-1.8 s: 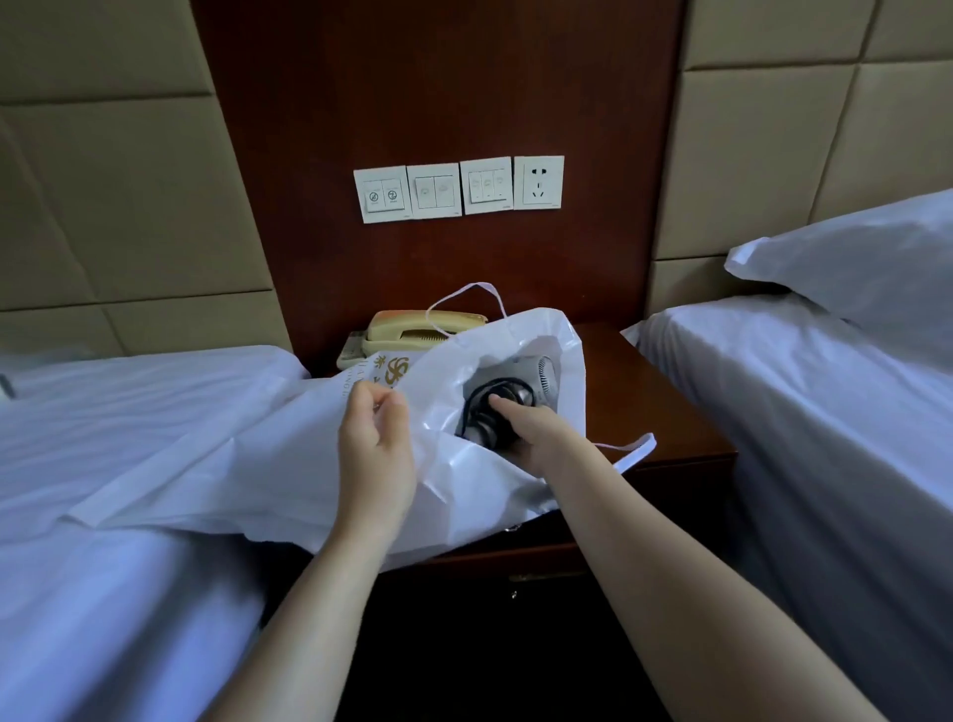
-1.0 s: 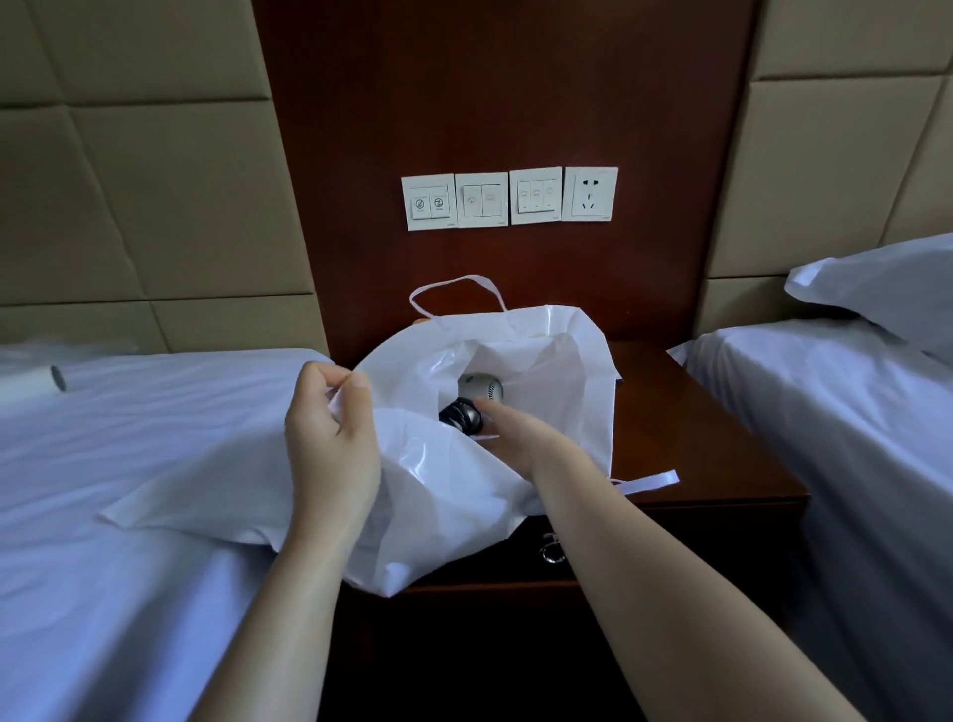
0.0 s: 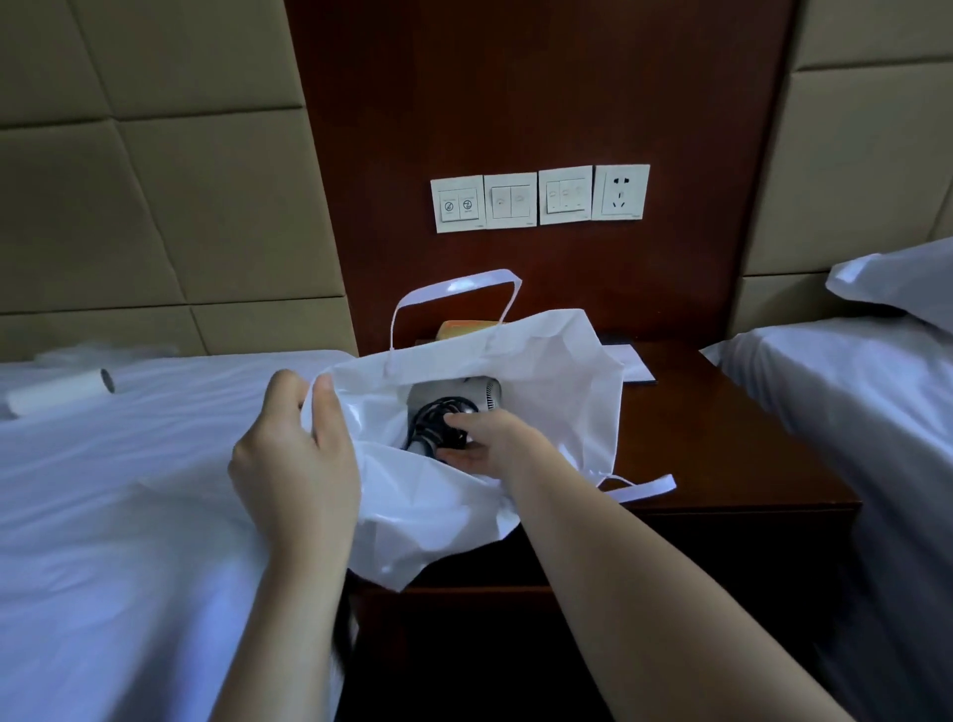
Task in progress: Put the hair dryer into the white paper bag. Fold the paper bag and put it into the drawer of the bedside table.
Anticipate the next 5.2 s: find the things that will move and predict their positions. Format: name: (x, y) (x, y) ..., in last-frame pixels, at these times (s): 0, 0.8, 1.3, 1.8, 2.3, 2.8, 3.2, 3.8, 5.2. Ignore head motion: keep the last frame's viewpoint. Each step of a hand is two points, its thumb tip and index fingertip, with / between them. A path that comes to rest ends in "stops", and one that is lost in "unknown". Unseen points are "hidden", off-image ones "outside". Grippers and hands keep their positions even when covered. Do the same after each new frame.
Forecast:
white bag with gold logo: (384, 462) (398, 488) (380, 482) (381, 481) (415, 463) (495, 435) (542, 423) (619, 372) (614, 482)
left hand: (315, 376)/(308, 414) (451, 406)/(445, 392) (578, 523)/(567, 551) (611, 513)/(615, 535) (523, 439)/(511, 410) (585, 428)/(551, 415) (561, 411)/(532, 404) (642, 375)/(622, 367) (707, 535)/(647, 485)
right hand: (439, 422)/(448, 429) (617, 369)/(577, 390) (607, 442)/(656, 438) (582, 445)/(599, 469) (634, 404)/(625, 403) (706, 369)/(694, 365) (732, 333)/(718, 327) (783, 173)/(795, 167) (861, 507)/(909, 501)

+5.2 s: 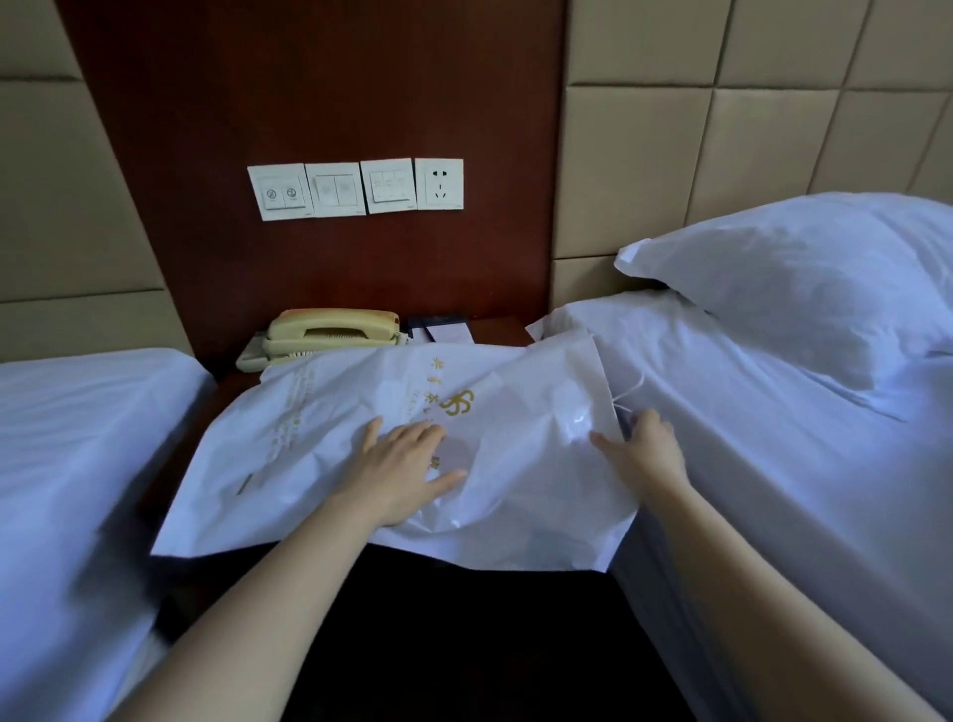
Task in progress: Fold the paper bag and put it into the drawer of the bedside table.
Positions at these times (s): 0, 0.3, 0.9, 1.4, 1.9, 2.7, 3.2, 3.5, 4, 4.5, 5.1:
white bag with gold logo: (410, 439) (407, 441) (410, 441) (405, 446) (417, 435) (413, 446) (412, 460) (413, 452) (412, 445) (407, 447) (331, 444)
left hand: (469, 469)/(441, 439) (478, 526)/(459, 448) (412, 525)/(430, 486) (393, 475)/(408, 470) (371, 465)/(393, 449) (295, 495)/(318, 459) (352, 550)/(372, 472) (423, 470)/(419, 436) (464, 464)/(456, 421) (513, 453)/(505, 440) (348, 358)/(395, 370)
right hand: (592, 432)/(628, 424) (598, 500)/(636, 503) (670, 429)/(653, 465) (651, 504)/(634, 493) (697, 446)/(705, 480) (686, 474)/(681, 468) (687, 521)/(676, 524) (642, 507)/(673, 487) (624, 493)/(629, 504) (622, 403)/(600, 406) (376, 325)/(368, 337)

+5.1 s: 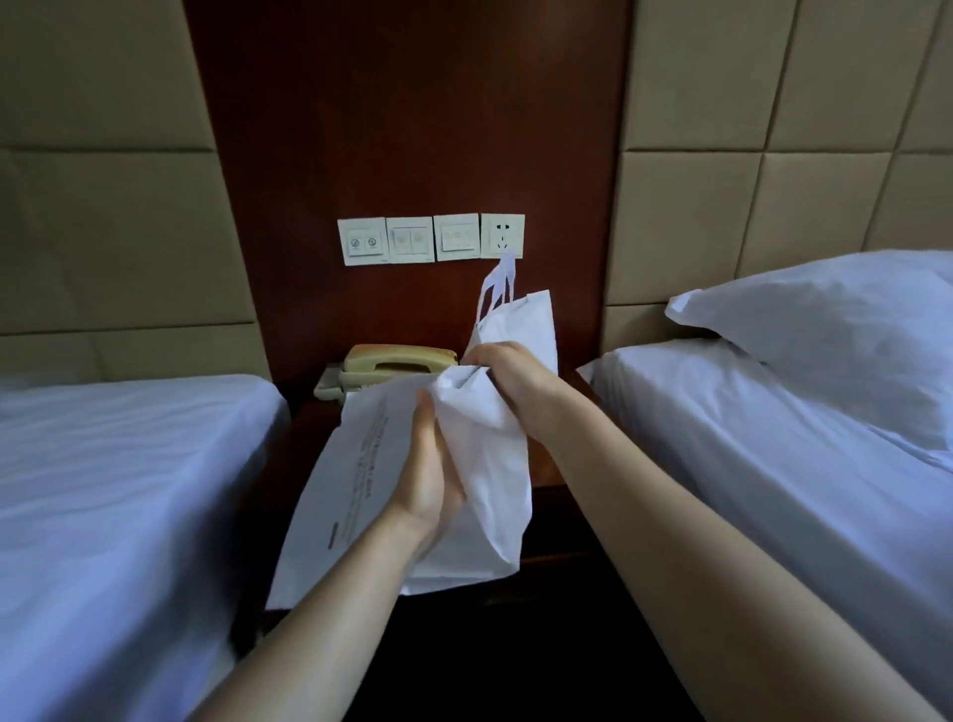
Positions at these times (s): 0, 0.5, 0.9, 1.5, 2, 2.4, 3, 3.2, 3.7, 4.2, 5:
white bag with gold logo: (424, 469) (396, 470) (392, 482) (406, 487) (406, 485) (411, 486) (397, 484) (391, 492) (390, 500) (395, 497) (386, 499)
left hand: (443, 393)/(484, 406) (253, 461)/(323, 464) (325, 513)/(328, 510) (363, 529)/(346, 553) (397, 408)/(353, 393) (380, 375)/(358, 384) (317, 393)/(323, 416) (293, 411)/(290, 423) (321, 440)/(319, 432) (405, 390)/(422, 392) (372, 442)/(335, 427)
right hand: (467, 365)/(460, 376) (339, 445)/(339, 453) (350, 447)/(344, 463) (414, 440)/(426, 421) (407, 451)/(404, 420) (405, 412)/(411, 420) (382, 452)/(391, 402) (366, 471)/(373, 411) (368, 459)/(362, 433) (409, 441)/(388, 426) (390, 488)/(417, 433)

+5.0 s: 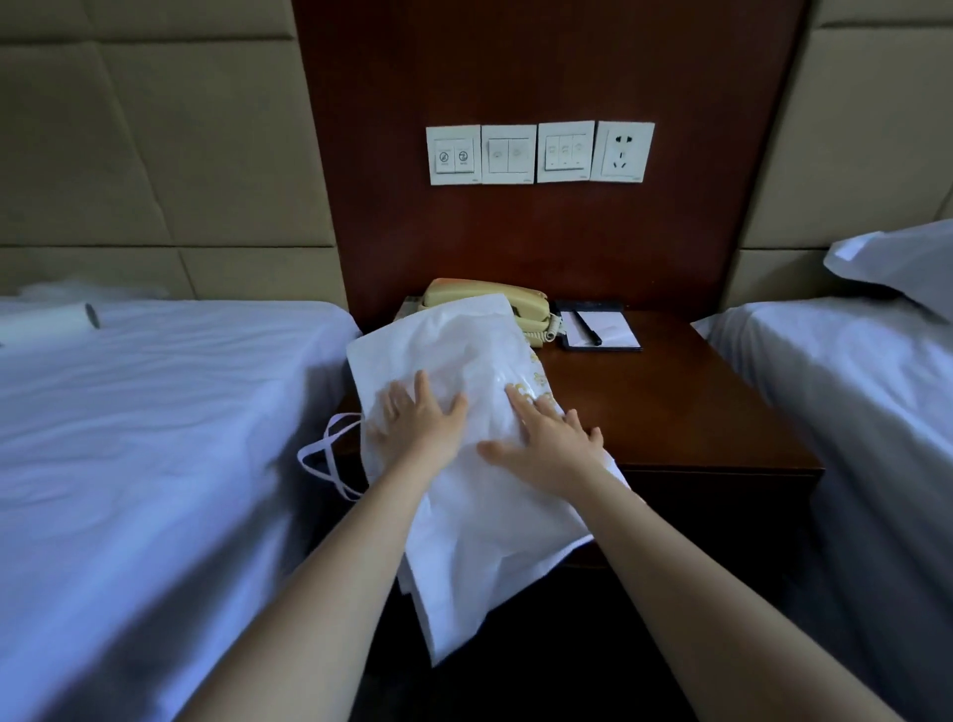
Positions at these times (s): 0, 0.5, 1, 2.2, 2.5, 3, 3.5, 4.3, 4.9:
white bag with gold logo: (469, 454) (464, 458) (465, 454) (482, 476) (485, 467) (415, 477) (393, 476) (363, 514) (446, 602)
wooden drawer with ring pull: (692, 503) (692, 503) (692, 503) (692, 503) (692, 503) (692, 503) (549, 515) (576, 671) outside
left hand: (457, 388)/(416, 367) (395, 469)/(344, 504) (418, 459)/(371, 510) (528, 465)/(510, 445) (504, 453)/(480, 432) (428, 464)/(417, 446) (399, 467)/(389, 449) (371, 501)/(366, 486) (429, 608)/(442, 584)
right hand: (476, 444)/(508, 384) (475, 443)/(513, 388) (474, 439)/(515, 388) (530, 414)/(488, 439) (589, 402)/(539, 432) (613, 498)/(611, 514) (558, 499)/(550, 501) (629, 568)/(632, 604) (690, 637)/outside

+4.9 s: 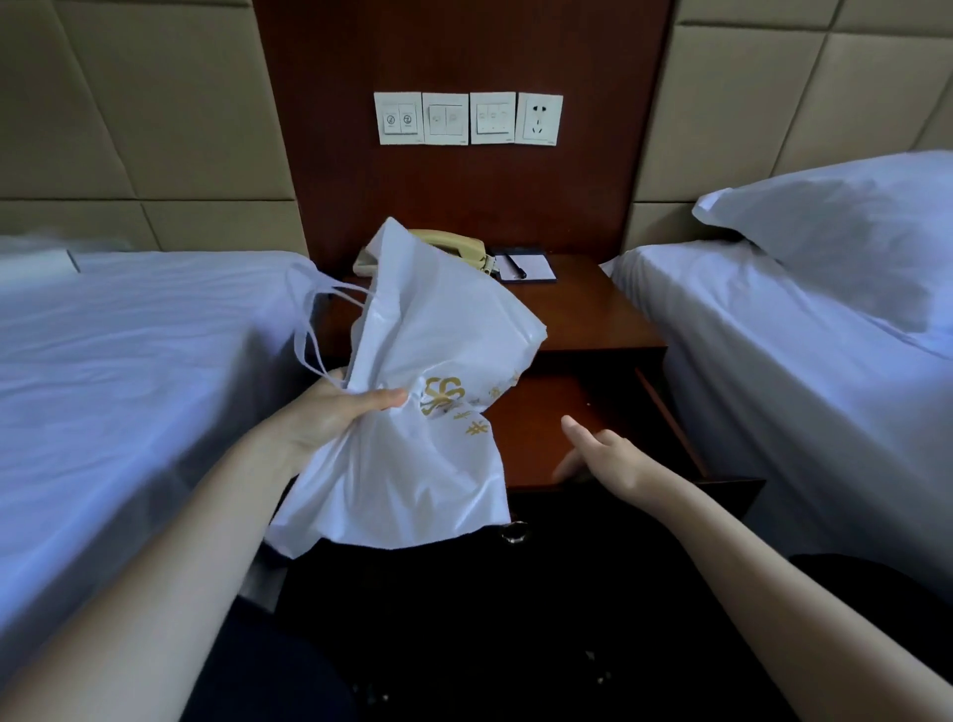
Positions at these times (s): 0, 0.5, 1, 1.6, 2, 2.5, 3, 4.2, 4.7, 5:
white bag with gold logo: (417, 395) (505, 421) (474, 440) (498, 430) (504, 435) (510, 446) (500, 451) (507, 448) (500, 430) (504, 426)
wooden drawer with ring pull: (515, 499) (521, 548) stops
left hand: (408, 399)/(414, 385) (518, 424)/(510, 404) (471, 411)/(449, 415) (506, 420)/(541, 444) (443, 387)/(511, 462) (486, 393)/(475, 369) (465, 401)/(441, 390) (438, 465)/(441, 483) (457, 465)/(452, 488) (480, 473)/(488, 486)
right hand: (560, 414)/(554, 488) (596, 400)/(571, 432) (564, 397)/(550, 414) (596, 399)/(601, 399) (612, 399)/(612, 400) (556, 401)/(557, 374) (543, 452)/(521, 426) (552, 467)/(565, 485) (534, 456)/(532, 461) (495, 465)/(484, 494)

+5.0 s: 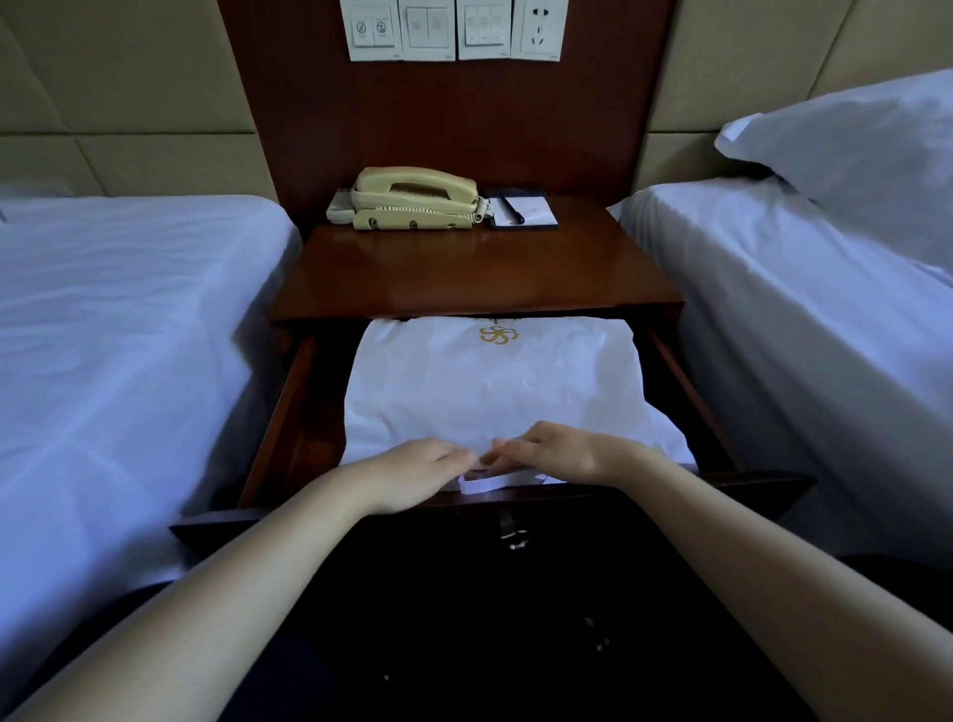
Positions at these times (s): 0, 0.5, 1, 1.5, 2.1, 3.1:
white bag with gold logo: (499, 395) (490, 401) (491, 409) (492, 370) (492, 370) hidden
wooden drawer with ring pull: (512, 514) (512, 514) (512, 514) (515, 531) (495, 400) (485, 338)
left hand: (470, 451)/(480, 463) (465, 490)/(434, 483) (452, 480)/(448, 485) (473, 533)/(454, 437) (482, 408)/(456, 346) (464, 342)/(423, 302)
right hand: (487, 443)/(476, 473) (501, 485)/(502, 501) (519, 471)/(526, 498) (539, 531)/(525, 443) (518, 404)/(521, 319) (502, 330)/(532, 284)

